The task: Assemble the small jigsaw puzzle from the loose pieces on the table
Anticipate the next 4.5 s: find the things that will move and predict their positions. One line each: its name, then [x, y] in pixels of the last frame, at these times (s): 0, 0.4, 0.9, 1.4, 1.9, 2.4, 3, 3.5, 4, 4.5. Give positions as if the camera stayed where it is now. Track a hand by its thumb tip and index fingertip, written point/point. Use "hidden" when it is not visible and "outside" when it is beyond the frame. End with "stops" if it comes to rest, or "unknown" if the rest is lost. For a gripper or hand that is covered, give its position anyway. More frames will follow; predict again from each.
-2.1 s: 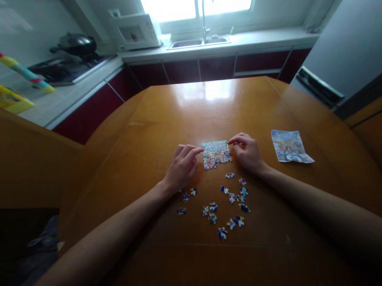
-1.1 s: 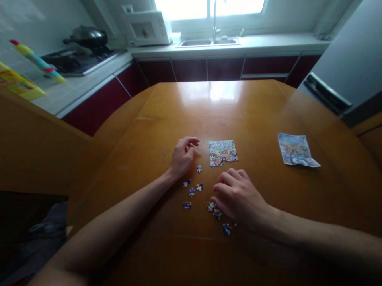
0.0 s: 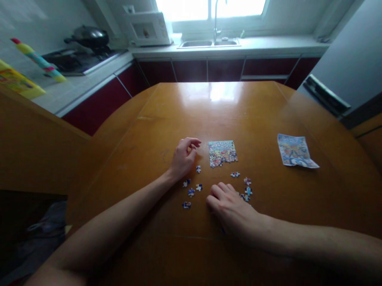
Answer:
small jigsaw piece: [219, 177] [225, 156] [219, 166] [221, 162] stops
left hand: [194, 148]/[200, 144] [210, 162]/[215, 159] [216, 171]/[217, 166] [216, 169]/[219, 163] [215, 171]/[221, 167] [214, 171]/[221, 166] [214, 172]/[223, 167] [197, 147]/[203, 147] [194, 155]/[201, 150] [193, 156]/[201, 151]
right hand: [216, 210]/[213, 210] [227, 160]/[225, 154] [221, 171]/[222, 166] [229, 166]/[225, 167] [227, 165]/[224, 169] [234, 159]/[226, 162] [230, 160]/[225, 165] [246, 144]/[239, 147] [245, 144]/[241, 147] [247, 144]/[243, 147]

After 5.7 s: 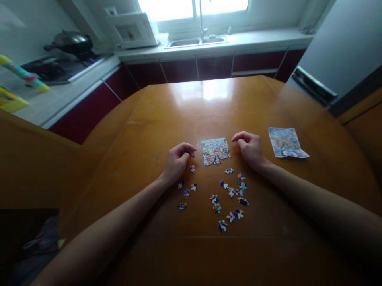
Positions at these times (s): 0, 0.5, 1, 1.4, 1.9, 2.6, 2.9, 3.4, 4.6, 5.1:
small jigsaw piece: [239, 192] [239, 192] [239, 192] [239, 192] [239, 192] [238, 192] [236, 172] [221, 159] stops
left hand: [188, 156]/[194, 152] [188, 156]/[195, 152] [189, 156]/[195, 153] [190, 156]/[196, 154] [189, 156]/[196, 154] [189, 156]/[195, 154] [201, 160]/[209, 160] [209, 169]/[217, 164] [209, 170]/[218, 164] [197, 153]/[203, 146]
right hand: [239, 142]/[233, 142] [239, 143]/[234, 143] [234, 191]/[233, 190] [232, 194]/[232, 192] [247, 176]/[244, 179] [241, 193]/[238, 195] [238, 174]/[237, 176] [223, 159]/[221, 163] [236, 152]/[227, 156] [242, 144]/[235, 146]

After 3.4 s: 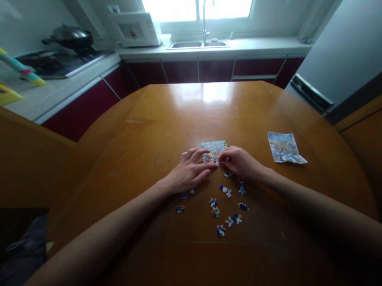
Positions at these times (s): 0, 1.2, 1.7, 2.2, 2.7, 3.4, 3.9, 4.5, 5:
left hand: [209, 172]/[217, 167] [209, 172]/[217, 166] [197, 155]/[204, 148] [193, 151]/[199, 149] stops
right hand: [223, 162]/[221, 166] [236, 155]/[227, 159] [242, 147]/[235, 150] [241, 148]/[235, 150] [240, 150]/[234, 151] [240, 150]/[234, 152] [239, 151]/[234, 153] [218, 208]/[221, 208] [219, 215]/[221, 212]

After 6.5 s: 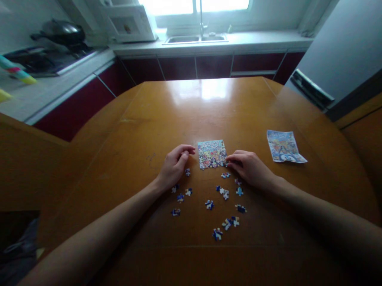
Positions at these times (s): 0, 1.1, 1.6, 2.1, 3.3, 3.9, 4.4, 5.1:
left hand: [188, 152]/[194, 151] [188, 152]/[195, 151] [188, 152]/[194, 151] [188, 152]/[194, 151] [196, 163]/[201, 166] [198, 168]/[204, 172] [197, 164]/[204, 165] [196, 160]/[198, 159]
right hand: [229, 164]/[225, 165] [232, 161]/[227, 163] [236, 156]/[229, 160] [231, 159]/[229, 161] [231, 160]/[230, 161] [231, 164]/[228, 161] [230, 163]/[228, 161] [229, 162]/[228, 161]

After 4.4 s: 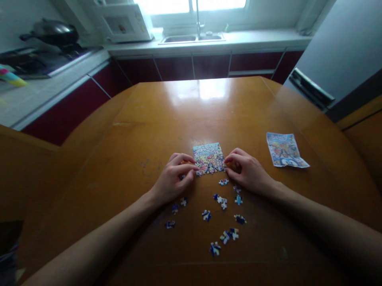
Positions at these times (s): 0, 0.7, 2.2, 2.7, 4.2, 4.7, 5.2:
small white and purple jigsaw piece: [183, 178] hidden [199, 176] stops
left hand: [193, 171]/[201, 171] [192, 166]/[195, 166] [198, 178]/[198, 177] [198, 180]/[200, 178] [188, 174]/[199, 177] [192, 174]/[204, 178] [183, 171]/[199, 170]
right hand: [229, 169]/[226, 167] [227, 168]/[226, 167] [230, 158]/[230, 160] [231, 158]/[230, 160] [232, 158]/[230, 160] [231, 158]/[229, 159] [229, 162]/[227, 163]

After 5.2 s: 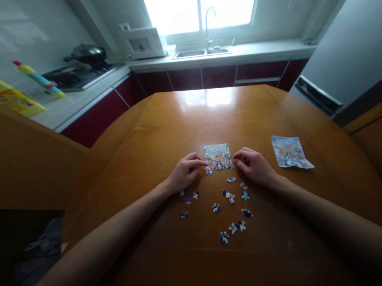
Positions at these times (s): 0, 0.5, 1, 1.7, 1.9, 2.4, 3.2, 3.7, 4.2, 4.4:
small white and blue jigsaw piece: [232, 199] [237, 205] [239, 207] [239, 207] [239, 207] [239, 207] [239, 207] [239, 207] hidden hidden
small pale blue jigsaw piece: [231, 180] [231, 180] [230, 185] [233, 188] [234, 189] [236, 191] stops
right hand: [236, 162]/[234, 162] [233, 201]/[229, 186] [229, 188]/[230, 190] [228, 193]/[227, 196] [228, 193]/[228, 197] [235, 169]/[232, 174] [250, 185]/[247, 187] [255, 207]/[252, 211] [245, 219]/[241, 225] [237, 222]/[232, 230]

